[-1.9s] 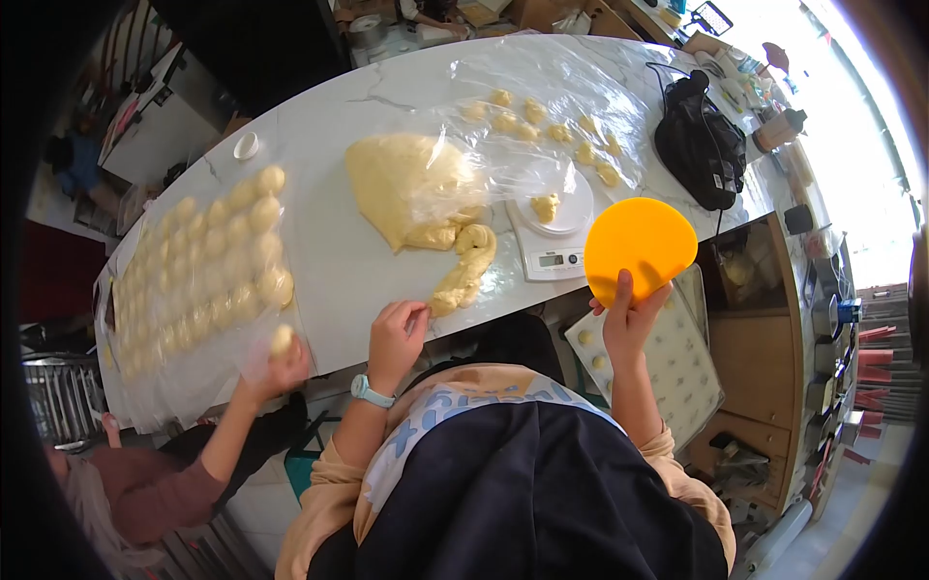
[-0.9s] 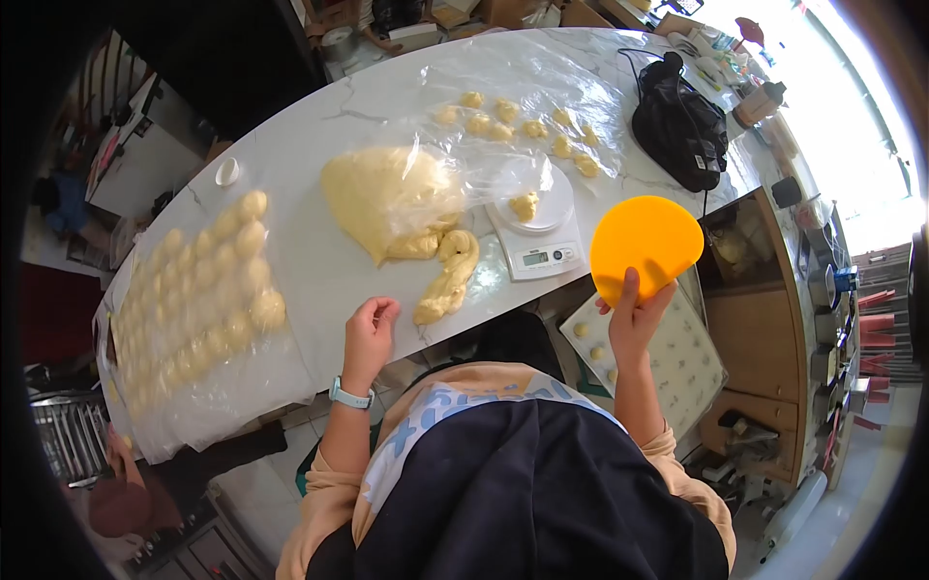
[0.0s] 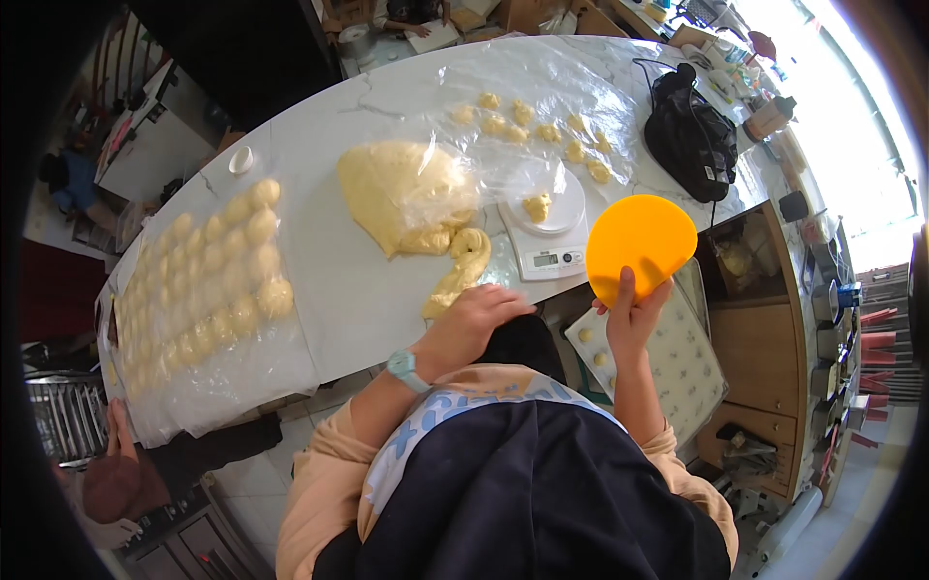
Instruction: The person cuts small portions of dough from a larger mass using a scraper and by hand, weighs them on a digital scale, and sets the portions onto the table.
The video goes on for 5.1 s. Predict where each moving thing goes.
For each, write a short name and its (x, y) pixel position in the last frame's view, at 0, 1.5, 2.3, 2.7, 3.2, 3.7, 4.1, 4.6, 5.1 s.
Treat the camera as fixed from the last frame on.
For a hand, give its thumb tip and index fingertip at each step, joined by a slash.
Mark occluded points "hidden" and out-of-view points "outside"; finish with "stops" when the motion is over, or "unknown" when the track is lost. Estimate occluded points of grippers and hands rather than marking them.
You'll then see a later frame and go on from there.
orange plastic dough scraper: (639, 246) (654, 235) (647, 208) (645, 206) (649, 213) (671, 240) (640, 227) (572, 207) (581, 214)
clear plastic sheet: (462, 174) (399, 200) (391, 208) (388, 135) (413, 196) (408, 196) (405, 195) stops
thick twisted strip of dough: (463, 268) (463, 268) (463, 268) (463, 268) (463, 268) (463, 268) (463, 268) (469, 253) (478, 249)
left hand: (500, 315)/(516, 300) (339, 167)/(324, 174) (323, 179)/(326, 185) (372, 72)/(370, 67) (403, 144)/(394, 138) (384, 131)/(363, 161) (350, 151)/(336, 164) (480, 285)/(465, 252) (492, 281)/(472, 233)
right hand: (629, 272)/(644, 265) (643, 257)/(657, 254) (636, 229)/(651, 225) (633, 227)/(649, 224) (637, 233)/(653, 231) (659, 258)/(671, 257) (631, 251)/(645, 245) (566, 237)/(583, 226) (572, 244)/(589, 231)

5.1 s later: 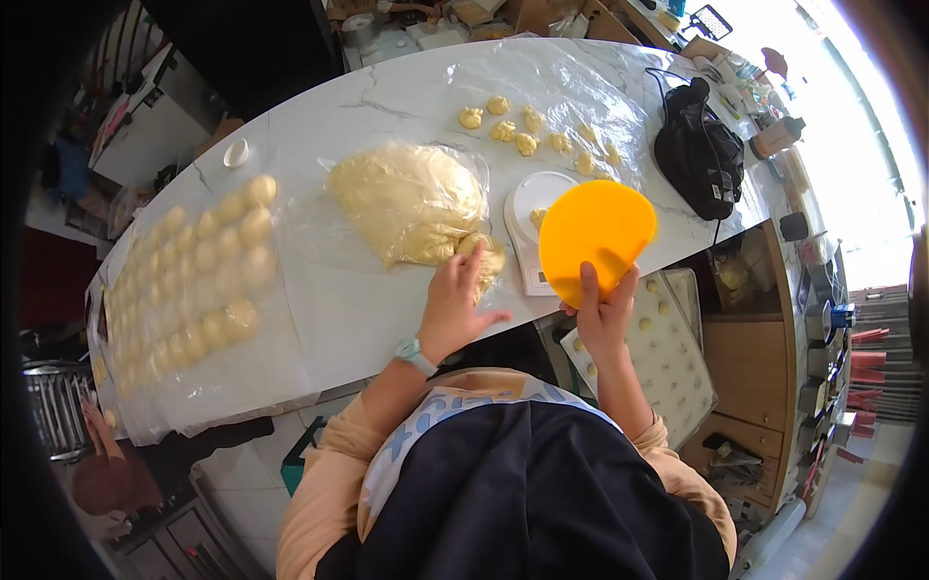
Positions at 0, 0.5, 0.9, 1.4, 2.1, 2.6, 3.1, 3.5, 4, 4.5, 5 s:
orange plastic dough scraper: (595, 238) (417, 271) (605, 253) (671, 305) (690, 228) (697, 210) (706, 208) (517, 232) (493, 287) (663, 269) (697, 252)
small dough portion: (537, 219) (537, 219) (537, 219) (537, 219) (550, 218) (516, 124) (454, 98) stops
small dough portion: hidden hidden hidden hidden hidden hidden hidden hidden (445, 321) (554, 199) (554, 199)
left hand: (497, 297)/(479, 248) (438, 313)/(433, 308) (504, 241)/(506, 230) (506, 281)/(509, 254) (548, 218)/(544, 201) (521, 134)/(518, 126) (460, 92)/(458, 73) (464, 276)/(446, 260) (462, 307)/(452, 297) (558, 218)/(542, 184) (476, 296)/(468, 271)
right hand: (584, 269)/(602, 256) (449, 307)/(454, 282) (595, 279)/(608, 269) (665, 320)/(675, 318) (684, 246)/(694, 243) (693, 228)/(700, 226) (703, 221)/(709, 220) (547, 255)/(550, 235) (505, 313)/(514, 288) (658, 289)/(669, 280) (694, 269)/(701, 260)

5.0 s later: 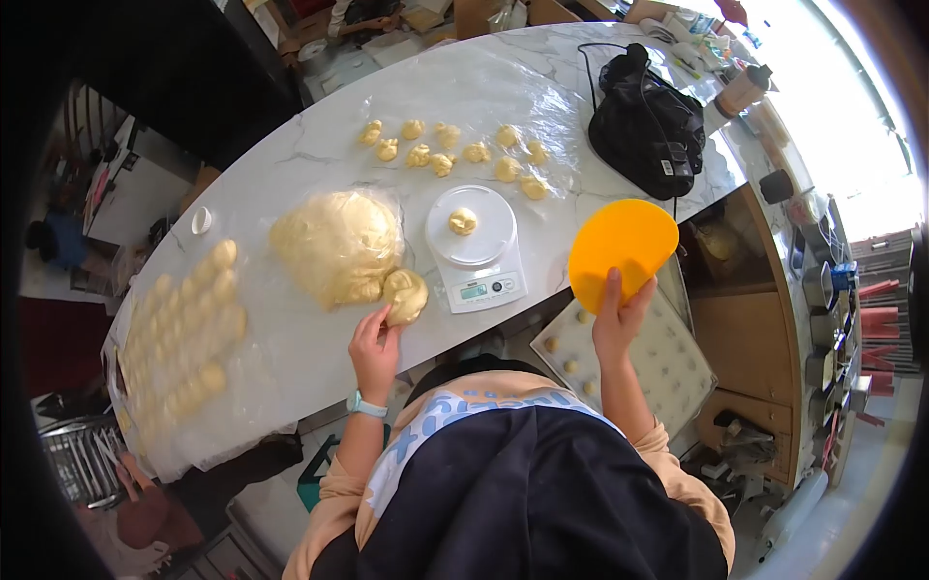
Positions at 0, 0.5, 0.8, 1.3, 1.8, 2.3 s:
orange plastic dough scraper: (621, 252) (597, 219) (398, 304) (465, 255) (613, 244) (623, 247)
small dough portion: (462, 220) (462, 220) (462, 220) (462, 220) (462, 220) (412, 163)
left hand: (402, 328)/(390, 306) (409, 332)/(387, 319) (399, 335)/(388, 333) (401, 305)/(393, 297) (429, 225)/(430, 208) (419, 172)/(410, 157)
right hand: (617, 274)/(628, 260) (588, 244)/(599, 232) (429, 323)/(427, 296) (474, 287)/(480, 265) (610, 262)/(622, 251) (618, 267)/(629, 256)

